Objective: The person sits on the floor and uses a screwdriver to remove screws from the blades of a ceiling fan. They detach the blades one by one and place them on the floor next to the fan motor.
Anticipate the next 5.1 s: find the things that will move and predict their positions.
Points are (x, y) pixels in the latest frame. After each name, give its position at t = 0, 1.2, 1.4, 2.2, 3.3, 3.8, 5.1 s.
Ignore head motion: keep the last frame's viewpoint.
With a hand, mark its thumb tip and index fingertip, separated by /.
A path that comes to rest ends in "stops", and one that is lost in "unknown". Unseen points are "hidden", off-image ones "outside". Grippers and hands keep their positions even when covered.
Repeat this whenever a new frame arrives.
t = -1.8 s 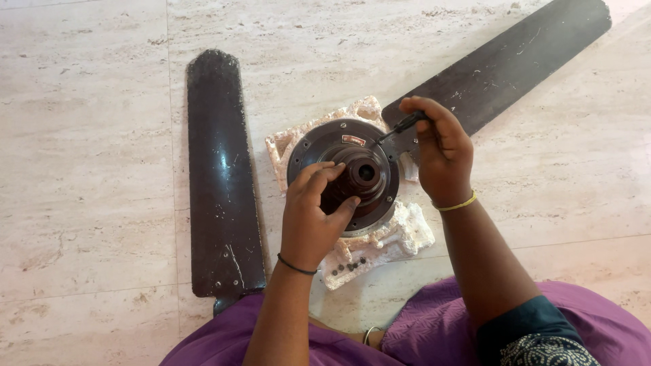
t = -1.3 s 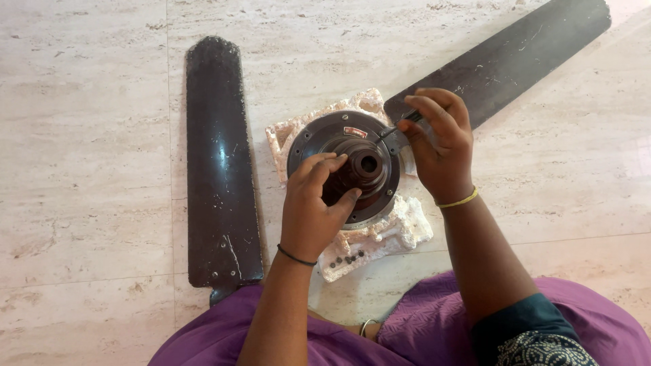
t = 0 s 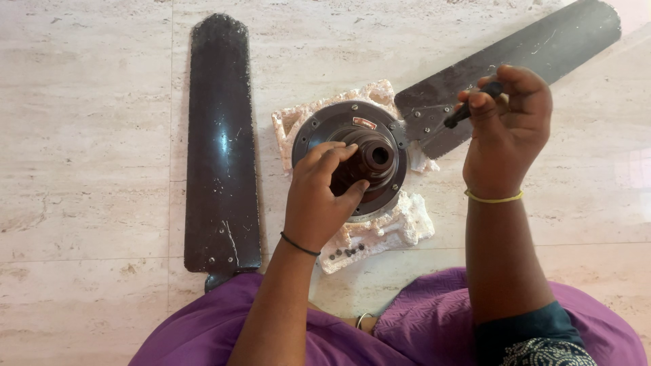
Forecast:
black-handled screwdriver: (468, 109) (417, 117) (419, 116) (417, 115) (415, 118) (414, 117) (410, 113)
right hand: (476, 93)/(500, 74) (422, 112)/(435, 101) (423, 111)/(435, 99) (420, 110)/(436, 100) (422, 110)/(435, 105) (418, 112)/(433, 106) (427, 110)/(421, 101)

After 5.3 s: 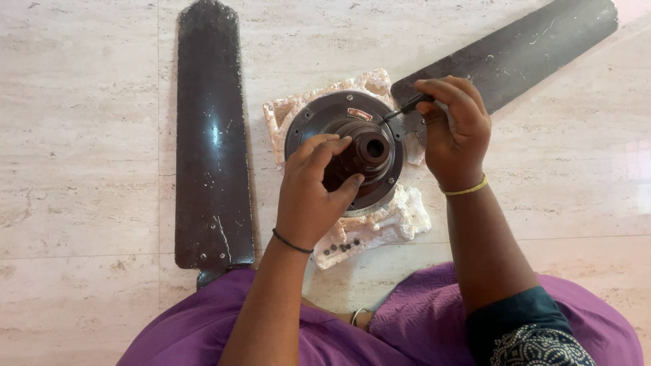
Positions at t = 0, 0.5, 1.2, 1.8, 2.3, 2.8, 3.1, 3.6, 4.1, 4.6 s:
black-handled screwdriver: (409, 106) (411, 105) (417, 96) (413, 99) (415, 99) (447, 83) (436, 113) (405, 119) (437, 105) (428, 217)
small dark screw: (380, 123) (382, 122) (384, 120) (384, 120) (387, 117) (387, 118) (387, 118) (386, 114) (411, 100) (394, 219)
left hand: (360, 178)/(348, 141) (360, 178)/(347, 143) (360, 179)/(346, 142) (359, 178)/(345, 140) (358, 179)/(344, 142) (358, 181)/(346, 144) (358, 181)/(345, 144) (357, 180)/(343, 143) (357, 181)/(344, 143) (347, 173)/(330, 128)
right hand: (419, 95)/(419, 80) (418, 98)/(428, 80) (427, 94)/(435, 71) (419, 80)/(424, 60) (423, 88)/(427, 67) (459, 84)/(462, 61) (414, 103)/(415, 91) (389, 114)/(395, 109) (412, 107)/(418, 97) (401, 219)/(398, 213)

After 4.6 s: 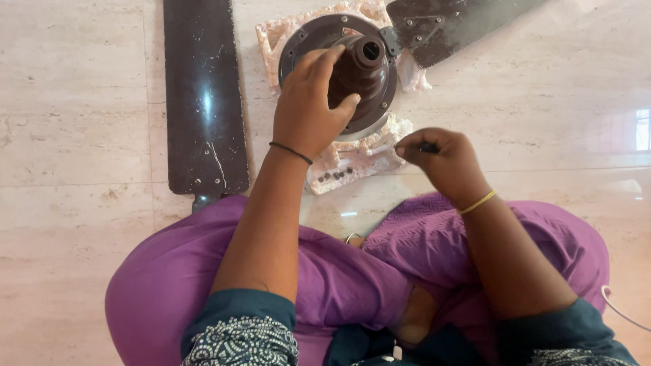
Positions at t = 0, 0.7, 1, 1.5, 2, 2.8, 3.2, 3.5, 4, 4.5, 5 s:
black-handled screwdriver: (428, 148) (383, 205) (415, 185) (392, 182) (381, 166) (385, 160) (387, 155) (387, 153) (410, 157) (420, 175) (392, 167)
small dark screw: (397, 148) (357, 167) (393, 139) hidden hidden hidden hidden hidden hidden hidden hidden
left hand: (354, 100)/(341, 48) (352, 90)/(335, 54) (394, 143)/(400, 125) (383, 124)/(388, 111) (381, 120)/(386, 109) (381, 124)/(384, 113) (383, 129)/(380, 124) (377, 130)/(380, 123) (375, 129)/(386, 121) (382, 154)/(384, 150) (360, 165)/(361, 157)
right hand: (402, 152)/(400, 147) (366, 167)/(362, 165) (408, 140)/(402, 138) (387, 188)/(389, 173) (377, 169)/(374, 157) (360, 154)/(382, 160) (373, 162)/(381, 147) (379, 161)/(383, 145) (409, 126)/(426, 135) (391, 169)/(394, 154) (372, 175)/(370, 162)

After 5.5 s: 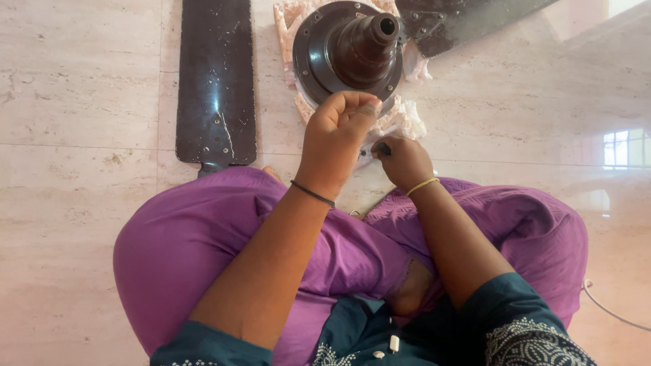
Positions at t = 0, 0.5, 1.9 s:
black-handled screwdriver: (386, 149) hidden (404, 171)
left hand: (373, 109)/(374, 108) (385, 114)/(384, 111) (384, 126)/(375, 127)

